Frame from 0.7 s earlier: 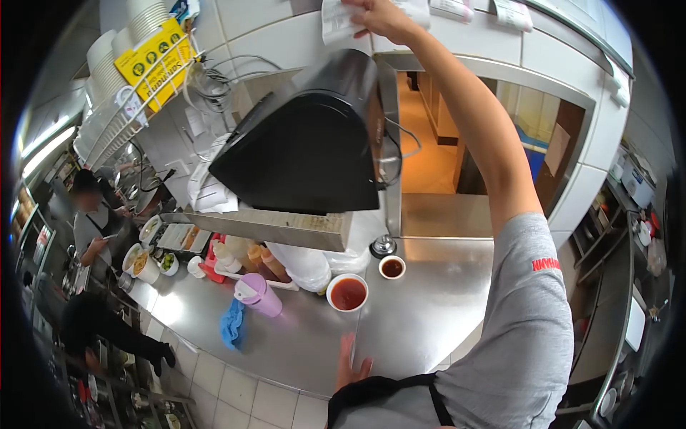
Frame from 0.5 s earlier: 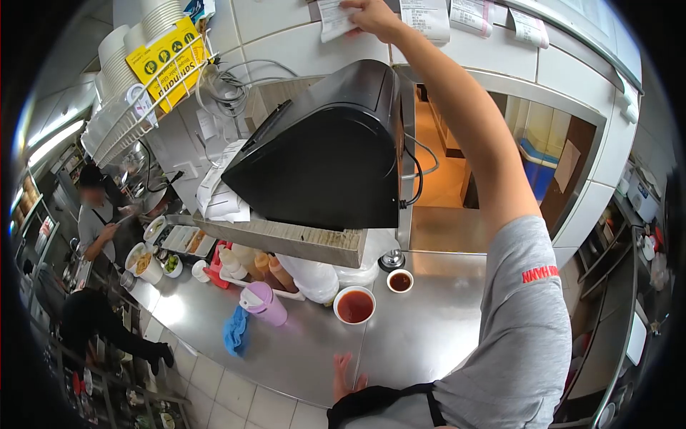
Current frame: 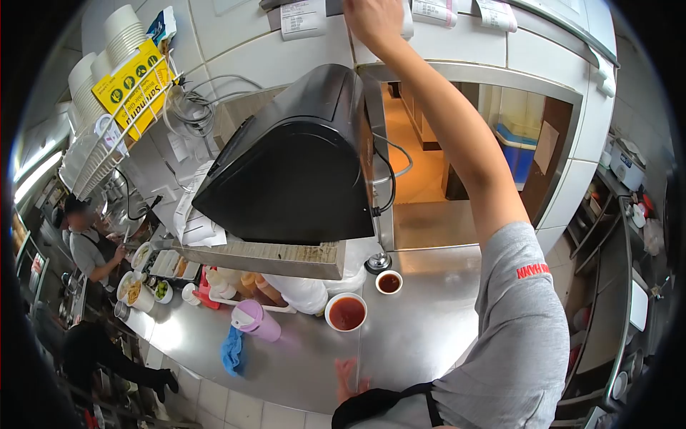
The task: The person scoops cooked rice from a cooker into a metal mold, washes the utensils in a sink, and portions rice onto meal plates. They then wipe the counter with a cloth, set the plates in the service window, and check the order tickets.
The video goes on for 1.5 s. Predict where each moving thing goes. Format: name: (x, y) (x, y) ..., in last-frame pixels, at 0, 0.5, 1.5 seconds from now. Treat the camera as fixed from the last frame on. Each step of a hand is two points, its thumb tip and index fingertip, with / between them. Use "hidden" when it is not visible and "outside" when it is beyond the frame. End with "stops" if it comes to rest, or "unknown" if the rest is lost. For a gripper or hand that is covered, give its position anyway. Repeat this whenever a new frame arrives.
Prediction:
long white order ticket: (405, 19) (344, 10) (347, 18)
right hand: (347, 3)/outside (334, 19)/(339, 5) (499, 10)/(511, 7)

